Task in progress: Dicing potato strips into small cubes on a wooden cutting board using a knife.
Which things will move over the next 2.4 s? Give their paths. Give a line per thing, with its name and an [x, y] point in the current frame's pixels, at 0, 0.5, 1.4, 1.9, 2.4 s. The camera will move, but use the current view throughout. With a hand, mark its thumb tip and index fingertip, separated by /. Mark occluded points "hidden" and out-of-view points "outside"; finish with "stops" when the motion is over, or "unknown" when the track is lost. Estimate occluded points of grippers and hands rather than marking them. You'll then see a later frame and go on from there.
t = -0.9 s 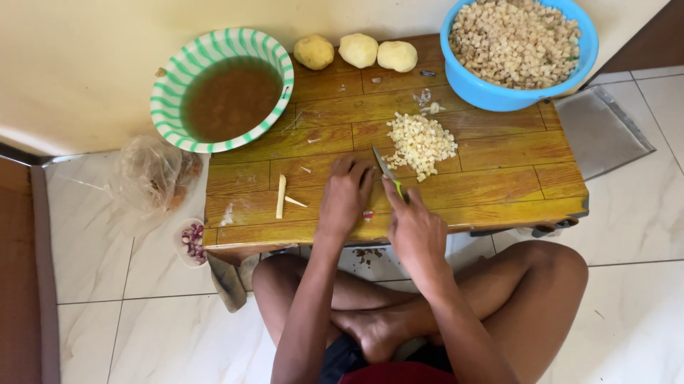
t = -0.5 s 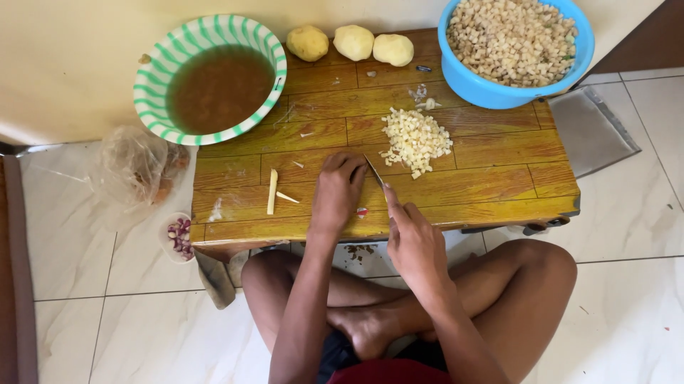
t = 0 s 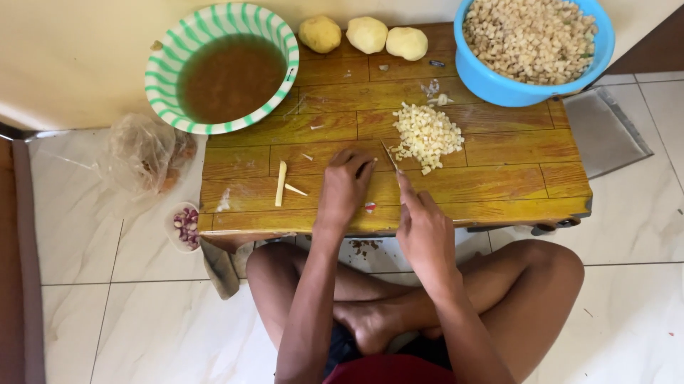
small knife with yellow-green handle: [395, 166] [384, 175] [382, 173] [376, 177] [387, 175]
right hand: [411, 206]/[399, 173] [402, 215]/[387, 175] [401, 216]/[385, 177] [391, 214]/[382, 181] [404, 213]/[394, 183]

